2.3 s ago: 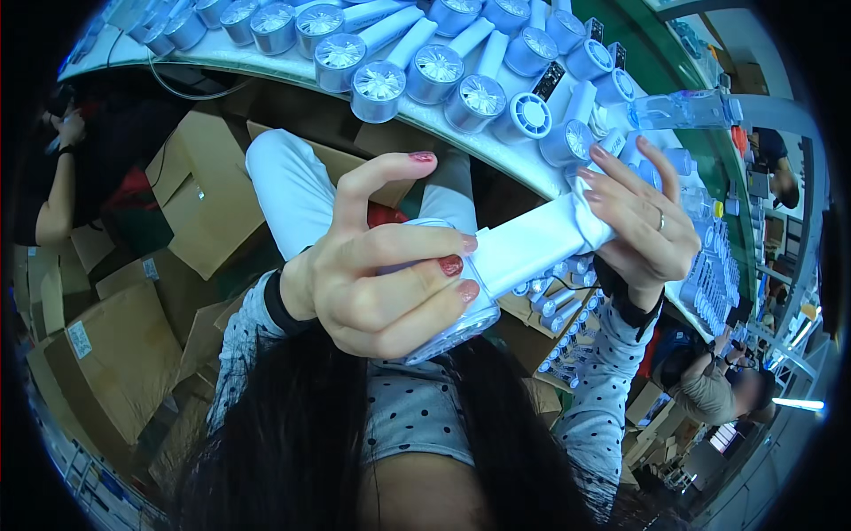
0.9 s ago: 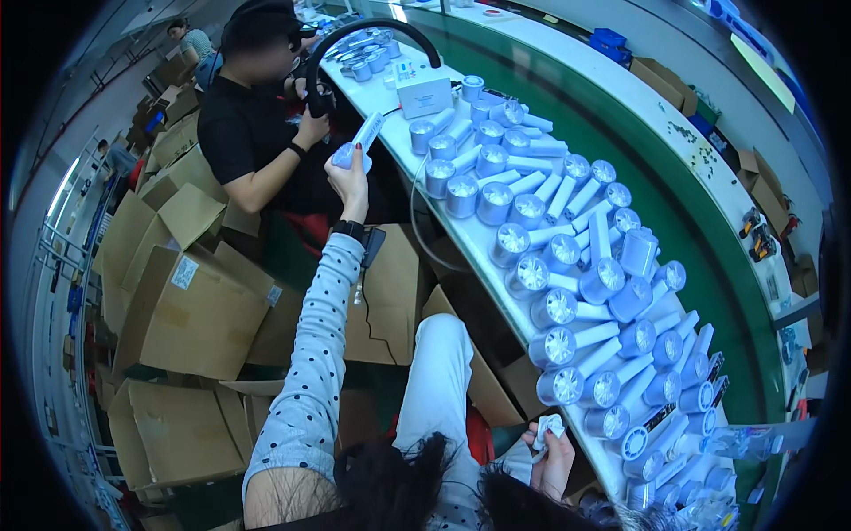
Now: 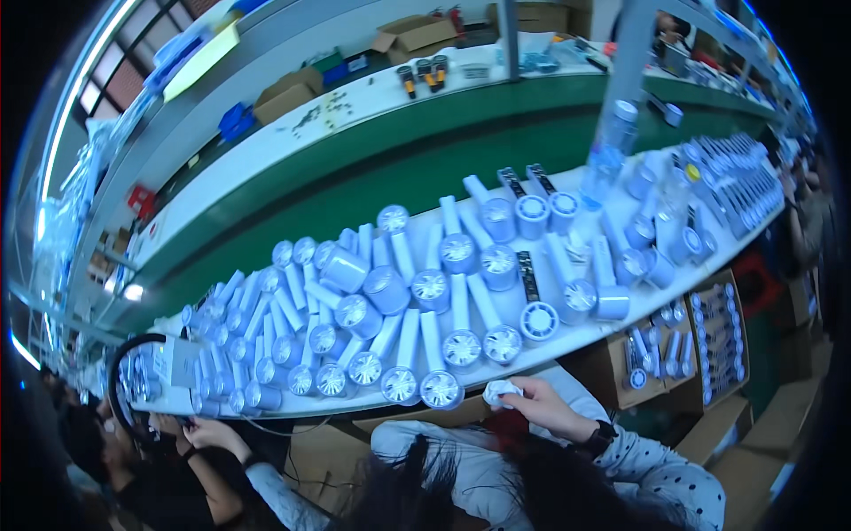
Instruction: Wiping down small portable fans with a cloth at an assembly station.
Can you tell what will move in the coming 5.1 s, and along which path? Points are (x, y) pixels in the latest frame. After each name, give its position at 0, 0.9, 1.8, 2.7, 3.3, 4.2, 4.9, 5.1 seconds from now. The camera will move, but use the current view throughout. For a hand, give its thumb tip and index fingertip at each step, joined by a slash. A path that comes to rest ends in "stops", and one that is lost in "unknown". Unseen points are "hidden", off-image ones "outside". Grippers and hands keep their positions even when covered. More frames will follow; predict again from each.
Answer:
white wiping cloth: (501, 392) (566, 366) (536, 352) (540, 363) (548, 361) (544, 378) stops
clear bottle with yellow cap: (675, 189) (675, 189) (694, 154) (609, 366) (614, 374) stops
left hand: (217, 412)/(210, 413) (552, 366)/(554, 347) (529, 354)/(526, 333) (513, 379)/(530, 349) (521, 376)/(536, 346) (527, 383)/(555, 369) (530, 385)/(550, 351) (530, 385)/(549, 352)
right hand: (503, 394)/(493, 395) (589, 360)/(597, 311) (717, 153)/(710, 132) (608, 387)/(598, 338) (614, 391)/(604, 356) (614, 394)/(607, 364) stops

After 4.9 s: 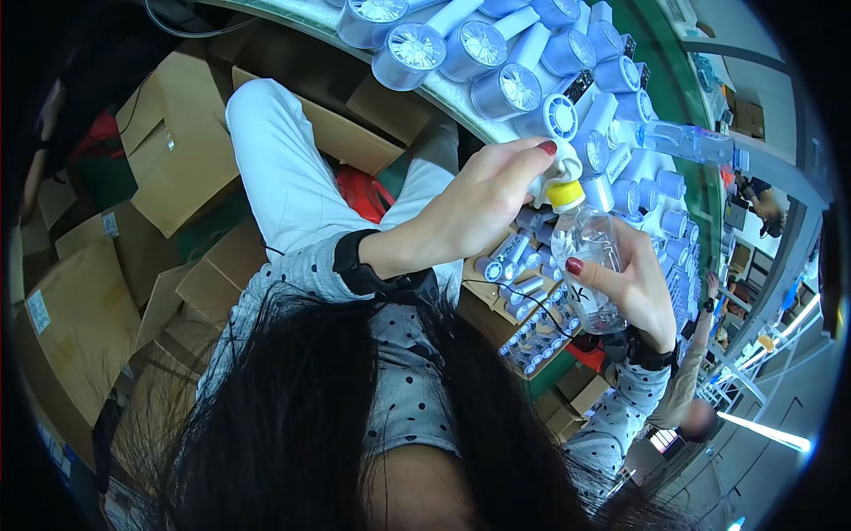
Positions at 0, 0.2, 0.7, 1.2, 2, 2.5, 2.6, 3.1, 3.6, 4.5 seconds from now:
clear bottle with yellow cap: (588, 258) (588, 257) (589, 259) (588, 259) (585, 262) (585, 260) (586, 260) (586, 258) (605, 241) (655, 227)
left hand: (551, 150)/(576, 158) (550, 150)/(572, 158) (541, 144)/(568, 171) (558, 164)/(577, 162) (542, 160)/(564, 159) (541, 159)/(563, 160) (542, 159)/(563, 161) (543, 156)/(565, 160) (545, 132)/(572, 144) (556, 103)/(573, 126)
right hand: (572, 267)/(576, 236) (571, 265)/(575, 237) (575, 268)/(575, 236) (575, 270)/(573, 237) (572, 275)/(568, 236) (569, 273)/(566, 232) (571, 273)/(568, 232) (572, 271)/(569, 234) (589, 266)/(603, 208) (670, 214)/(674, 233)

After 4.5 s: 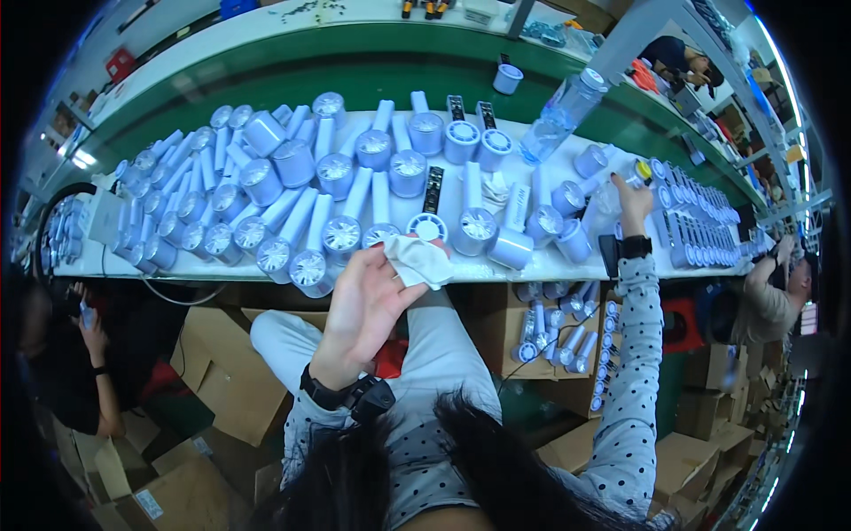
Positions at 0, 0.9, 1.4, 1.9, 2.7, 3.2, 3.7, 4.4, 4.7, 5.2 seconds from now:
white wiping cloth: (418, 260) (450, 292) (512, 240) (552, 223) (555, 249) (494, 262) (484, 278) (462, 304) (452, 304) (554, 231)
lavender portable fan: (507, 76) (507, 76) (507, 76) (507, 76) (467, 23) (391, 115) (374, 226) (427, 278) (419, 279) (401, 268)
left hand: (378, 242)/(414, 236) (414, 256)/(448, 260) (371, 204)/(400, 199) (454, 70)/(438, 46) (448, 11)/(440, 21) (318, 70)/(351, 92) (362, 285)/(388, 287) (378, 325)/(397, 320) (378, 331)/(395, 309) (370, 317)/(387, 301)
right hand: (615, 176)/(636, 184) (459, 262)/(435, 267) (544, 216)/(506, 216) (588, 216)/(557, 201) (585, 252)/(566, 231) (526, 250)/(498, 236) (504, 267)/(483, 251) (473, 267)/(449, 250) (467, 261)/(424, 246) (566, 232)/(568, 195)

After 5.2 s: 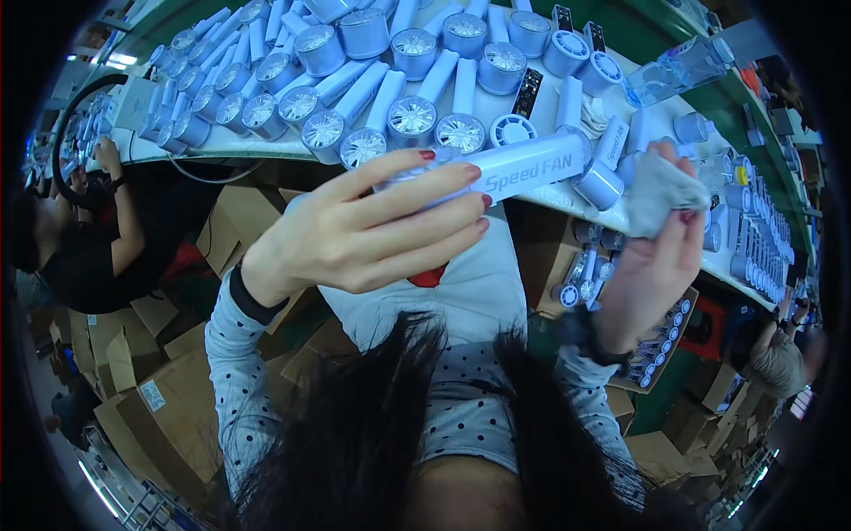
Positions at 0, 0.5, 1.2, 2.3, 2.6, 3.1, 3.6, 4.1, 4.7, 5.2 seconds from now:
white wiping cloth: (661, 194) (607, 172) (624, 204) (525, 171) (516, 167) (535, 165) (516, 163) (510, 190) (540, 250) (600, 281)
lavender portable fan: (479, 177) (489, 203) (460, 264) (129, 189) (111, 176) (138, 140) (140, 155) (142, 143) hidden hidden
left hand: (435, 229)/(462, 216) (437, 250)/(462, 247) (389, 218)/(440, 281) (146, 222)/(144, 204) (125, 193)/(122, 175) (148, 156)/(148, 144) (139, 164)/(126, 148) (159, 162)/(130, 158) (329, 214)/(312, 186) (446, 299)/(457, 277)
right hand: (675, 202)/(684, 161) (606, 175)/(598, 142) (651, 203)/(633, 159) (541, 160)/(518, 134) (536, 159)/(512, 131) (532, 152)/(515, 135) (513, 180)/(502, 159) (528, 178)/(508, 159) (570, 240)/(545, 233) (596, 267)/(590, 270)

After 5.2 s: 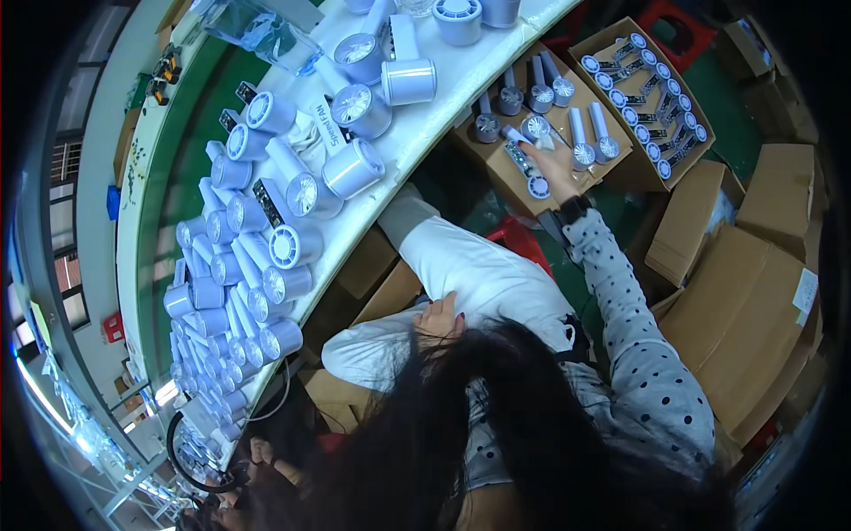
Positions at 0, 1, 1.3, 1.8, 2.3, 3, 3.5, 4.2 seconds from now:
white wiping cloth: (544, 142) (523, 197) (545, 228) (574, 202) (560, 211) (531, 234) (415, 230) (443, 319)
lavender portable fan: (539, 133) (493, 169) (505, 197) (512, 245) (504, 254) (473, 271) (463, 279) (437, 294)
left hand: (457, 315)/(447, 292) (465, 194)/(483, 195) (485, 222)/(485, 210) (469, 307)/(475, 303) (442, 312)/(359, 269) (364, 363)/(402, 290) (395, 340)/(378, 294) (373, 375)/(337, 315)
right hand: (523, 142)/(529, 145) (500, 187)/(515, 187) (519, 237)/(544, 235) (579, 200)/(578, 212) (550, 239)/(553, 213) (522, 248)/(520, 236) (421, 257)/(397, 212) (437, 323)/(416, 296)

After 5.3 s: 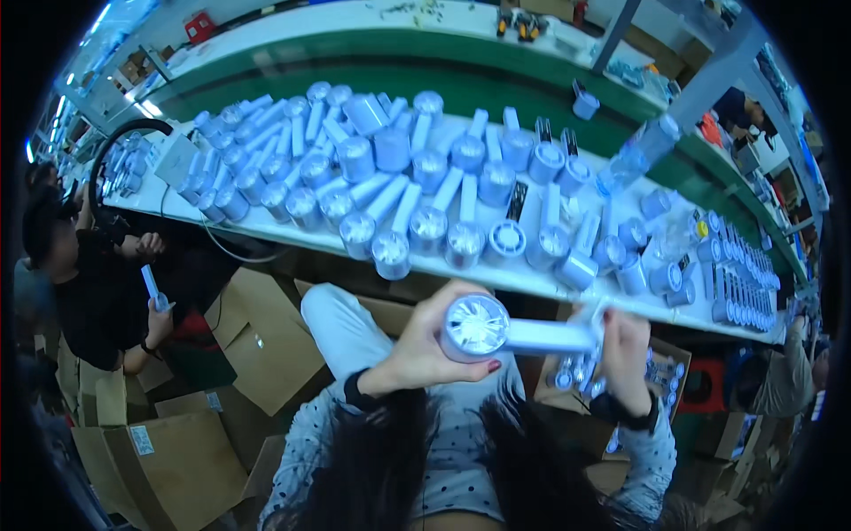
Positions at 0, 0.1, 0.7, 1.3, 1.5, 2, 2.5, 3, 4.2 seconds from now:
white wiping cloth: (588, 325) (620, 282) (536, 311) (507, 294) (558, 260) (506, 287) (524, 288) (602, 274) (519, 285)
lavender portable fan: (508, 332) (499, 316) (499, 309) (476, 301) (477, 304) (472, 314) (482, 322) (473, 323) (481, 328)
left hand: (495, 367)/(489, 304) (478, 339)/(470, 314) (496, 327)/(485, 349) (460, 337)/(468, 351) (444, 333)/(458, 346) (458, 333)/(465, 353) (468, 347)/(468, 364) (466, 353)/(453, 367) (470, 347)/(471, 368)
right hand: (602, 315)/(590, 310) (629, 280)/(601, 278) (542, 313)/(499, 294) (499, 282)/(479, 275) (568, 252)/(546, 235) (511, 290)/(495, 268) (511, 311)/(501, 272) (631, 266)/(605, 246) (547, 301)/(525, 284)

